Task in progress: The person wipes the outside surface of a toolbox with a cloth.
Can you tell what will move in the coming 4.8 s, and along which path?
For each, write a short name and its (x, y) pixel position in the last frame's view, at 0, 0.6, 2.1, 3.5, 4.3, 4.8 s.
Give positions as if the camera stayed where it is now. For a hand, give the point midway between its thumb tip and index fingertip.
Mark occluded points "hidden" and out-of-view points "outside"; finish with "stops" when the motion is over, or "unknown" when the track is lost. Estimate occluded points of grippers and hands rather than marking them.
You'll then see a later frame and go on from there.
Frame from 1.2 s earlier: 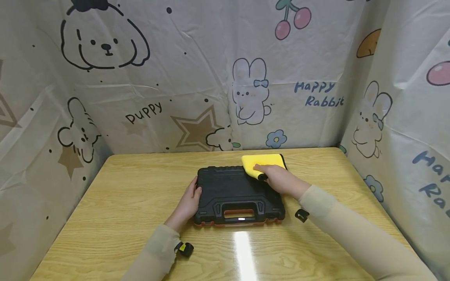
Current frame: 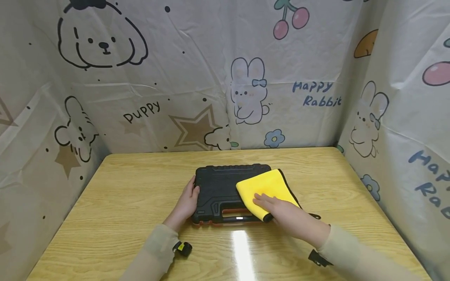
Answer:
yellow cloth with black trim: (269, 193) (269, 206) (281, 190) (290, 173) (292, 178) (294, 182)
right hand: (260, 203) (263, 215) (282, 182) (287, 164) (279, 183) (275, 186)

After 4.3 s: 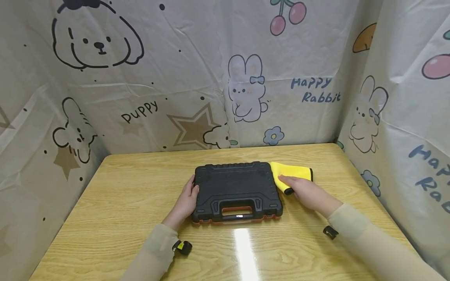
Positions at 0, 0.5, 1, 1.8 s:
yellow cloth with black trim: (291, 176) (293, 179) (295, 181) (297, 184)
right hand: (278, 181) (274, 184) (274, 185) (280, 192)

